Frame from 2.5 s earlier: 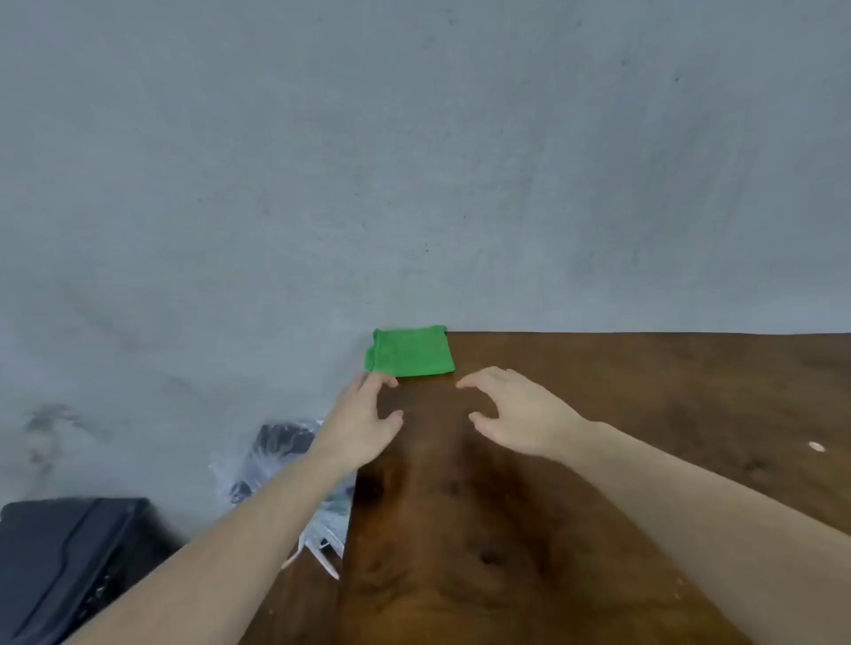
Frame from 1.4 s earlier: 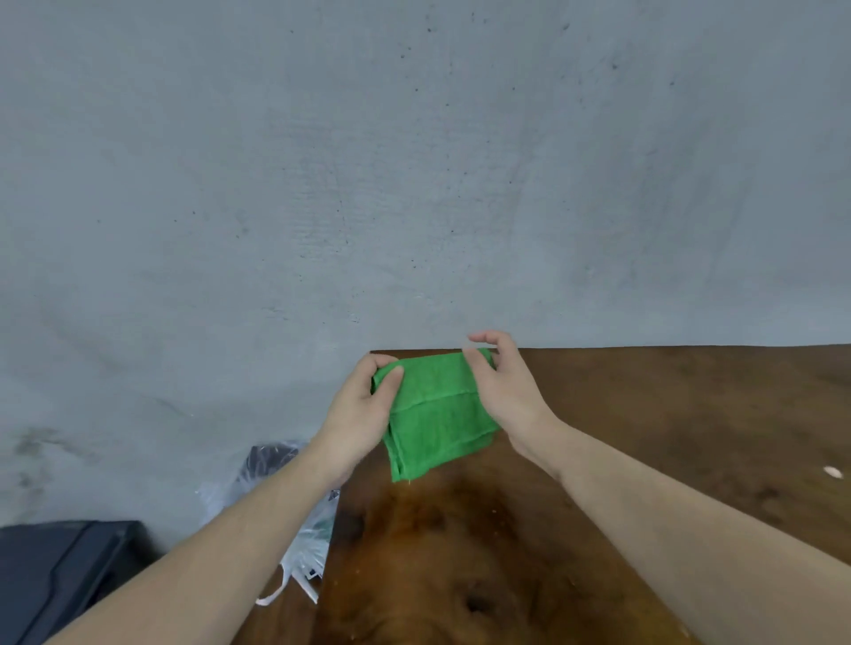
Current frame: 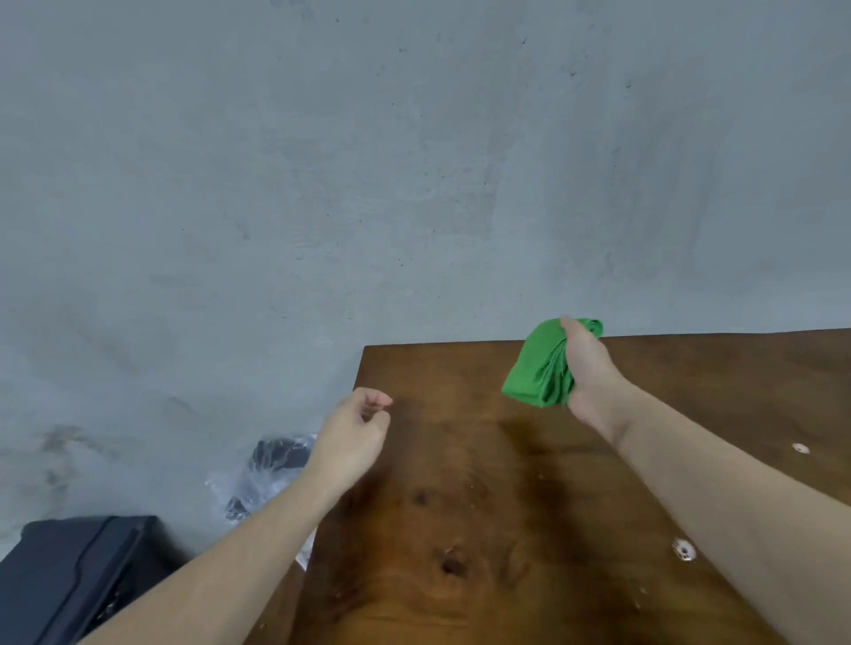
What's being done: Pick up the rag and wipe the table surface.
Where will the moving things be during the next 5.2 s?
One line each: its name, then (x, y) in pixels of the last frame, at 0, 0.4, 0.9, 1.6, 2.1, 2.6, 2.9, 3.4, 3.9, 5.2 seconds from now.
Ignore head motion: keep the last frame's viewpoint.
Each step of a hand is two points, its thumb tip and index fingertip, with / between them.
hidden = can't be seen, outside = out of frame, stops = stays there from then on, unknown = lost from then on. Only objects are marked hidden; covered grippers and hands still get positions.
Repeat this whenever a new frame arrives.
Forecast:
green rag: (545, 363) (516, 366) (388, 356) (545, 354) (411, 366) (503, 390) (608, 400) (366, 446) (476, 410) (560, 492)
left hand: (382, 409)/(394, 399) (344, 413)/(354, 400) (330, 426)/(333, 411) (351, 414)/(355, 402) (333, 427)/(341, 415) (349, 449)/(360, 427) (354, 449)/(356, 435) (320, 461)/(334, 448) (324, 472)/(334, 450) (326, 561)/(319, 525)
right hand: (554, 314)/(542, 332) (477, 370)/(500, 356) (354, 366)/(368, 345) (527, 368)/(529, 349) (381, 382)/(391, 357) (487, 408)/(480, 383) (577, 413)/(580, 386) (336, 481)/(334, 437) (460, 426)/(461, 396) (535, 513)/(528, 465)

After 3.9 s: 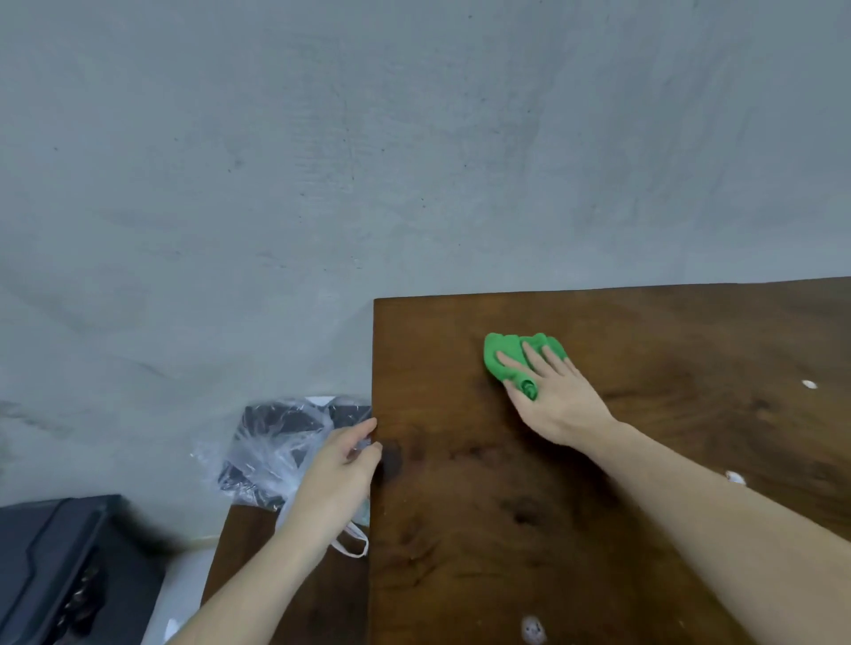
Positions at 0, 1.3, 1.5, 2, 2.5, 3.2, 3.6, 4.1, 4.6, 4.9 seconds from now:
green rag: (525, 362) (628, 435) (704, 458) (493, 522) (553, 554) (520, 604) outside outside outside outside
left hand: (374, 434)/(377, 410) (412, 530)/(385, 492) (406, 559)/(382, 519) outside/(384, 624) outside/(369, 631) outside outside outside outside outside
right hand: (506, 379)/(500, 348) (608, 462)/(590, 415) (681, 486)/(659, 434) (444, 570)/(444, 493) (536, 604)/(508, 532) outside/(465, 558) outside outside outside outside

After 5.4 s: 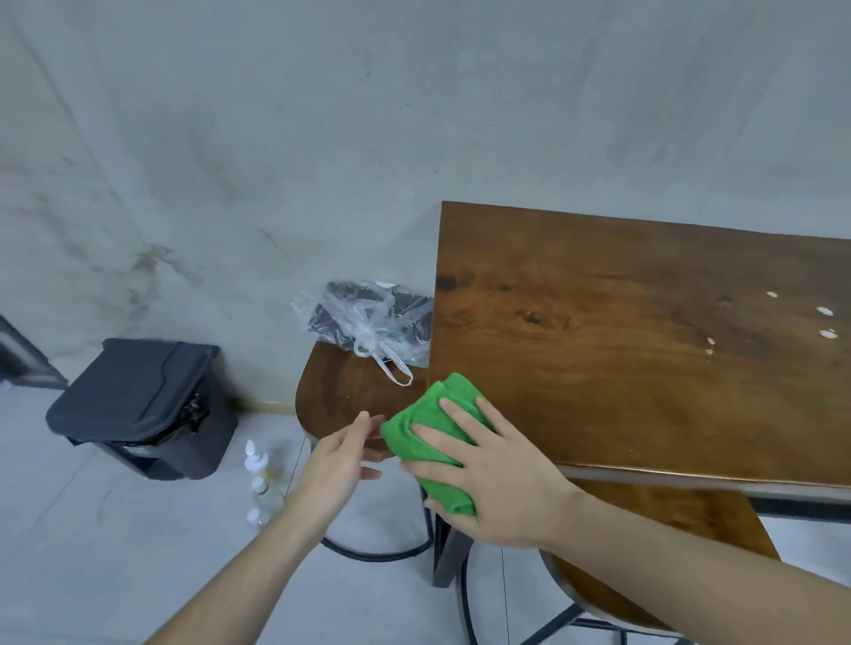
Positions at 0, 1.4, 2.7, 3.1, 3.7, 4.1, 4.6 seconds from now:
green rag: (437, 438) (429, 240) (414, 396) (455, 444) (699, 475) (618, 447) (838, 465)
left hand: (363, 410)/(386, 416) (414, 296)/(423, 292) (376, 425)/(387, 426) (419, 451)/(427, 432) (553, 474)/(557, 436) (558, 470)/(550, 437) (651, 476)/(637, 441)
right hand: (434, 498)/(415, 468) (414, 240)/(432, 254) (388, 427)/(429, 433) (478, 511)/(445, 481) (694, 538)/(662, 488) (596, 478)/(587, 429) (819, 486)/(800, 445)

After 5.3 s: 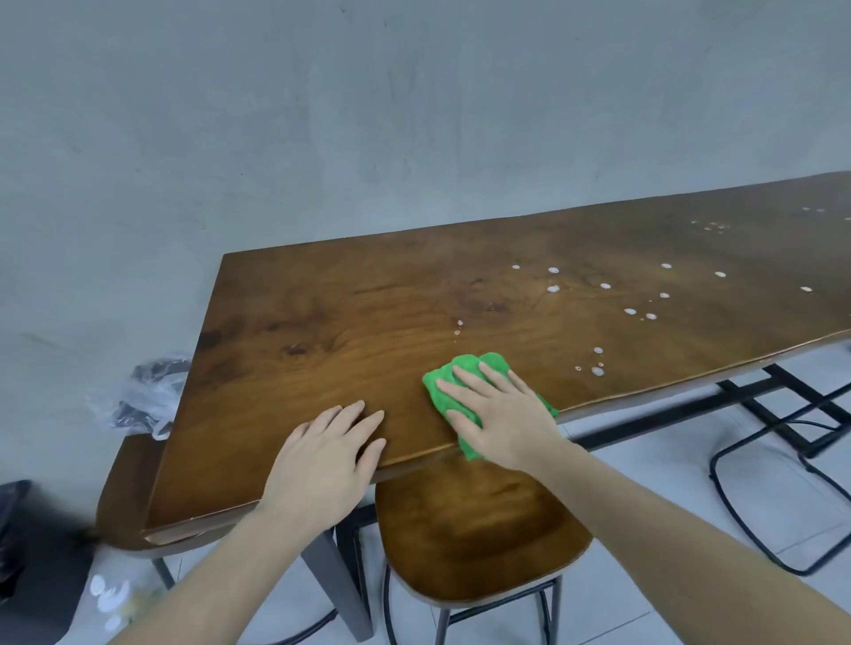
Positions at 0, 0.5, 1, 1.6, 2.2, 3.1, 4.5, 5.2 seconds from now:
green rag: (476, 395) (513, 344) (497, 311) (487, 330) (550, 325) (509, 257) (449, 238) (438, 238)
left hand: (381, 438)/(382, 407) (401, 386)/(398, 359) (427, 339)/(418, 322) (418, 342)/(415, 324) (425, 340)/(420, 325) (398, 293)/(390, 285) (373, 273)/(365, 272) (374, 273)/(366, 276)
right hand: (450, 408)/(438, 377) (484, 348)/(474, 324) (477, 318)/(461, 299) (459, 339)/(449, 314) (516, 325)/(513, 303) (481, 258)/(481, 245) (403, 238)/(395, 224) (424, 224)/(428, 222)

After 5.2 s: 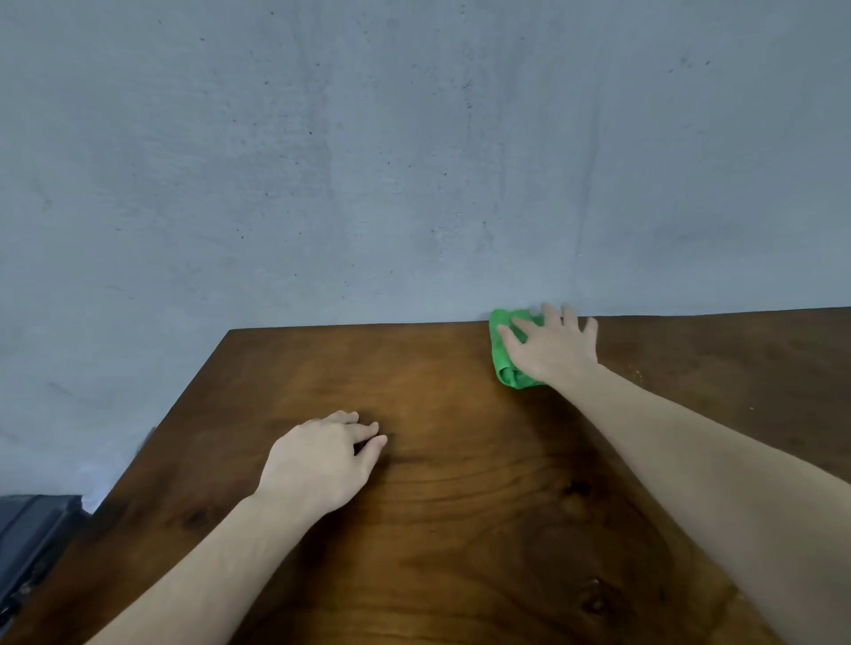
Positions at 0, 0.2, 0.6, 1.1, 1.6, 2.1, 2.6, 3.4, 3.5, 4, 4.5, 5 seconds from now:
green rag: (525, 346) (528, 346) (413, 363) (587, 347) (524, 375) (598, 404) (788, 490) outside outside outside outside outside
left hand: (385, 433)/(382, 420) (385, 432)/(384, 418) (380, 435)/(383, 416) (401, 426)/(396, 410) (400, 489)/(401, 447) (483, 514)/(478, 466) (570, 640)/(557, 554) outside outside outside outside outside
right hand: (503, 326)/(515, 314) (481, 342)/(501, 315) (380, 364)/(371, 340) (555, 342)/(554, 320) (484, 376)/(482, 346) (565, 410)/(550, 378) (725, 482)/(709, 432) outside outside outside outside outside

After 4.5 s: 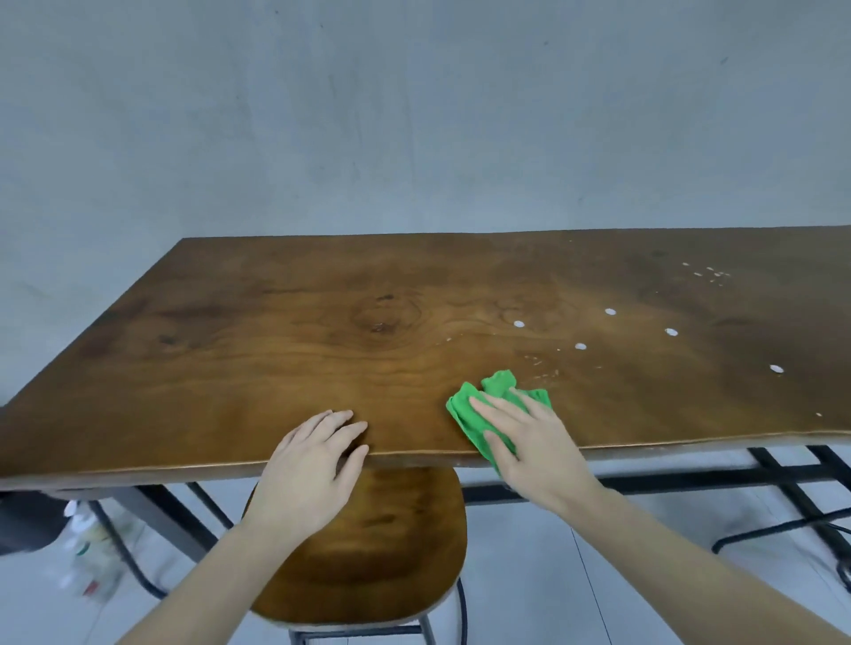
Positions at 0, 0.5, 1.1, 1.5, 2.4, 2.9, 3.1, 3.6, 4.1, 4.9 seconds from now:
green rag: (497, 414) (256, 430) (284, 437) (527, 429) (474, 435) (654, 427) (734, 420) (740, 405) (523, 408) (694, 366)
left hand: (363, 442)/(368, 419) (157, 501)/(169, 483) (186, 499)/(193, 482) (406, 461)/(407, 443) (419, 469)/(414, 440) (543, 452)/(537, 432) (594, 446)/(574, 430) (560, 440)/(545, 427) (454, 423)/(448, 409) (486, 382)/(475, 363)
right hand: (487, 433)/(471, 403) (236, 488)/(201, 447) (262, 494)/(218, 454) (504, 474)/(475, 430) (457, 481)/(428, 437) (648, 462)/(617, 426) (733, 451)/(700, 414) (720, 411)/(692, 388) (489, 416)/(485, 377) (656, 350)/(667, 332)

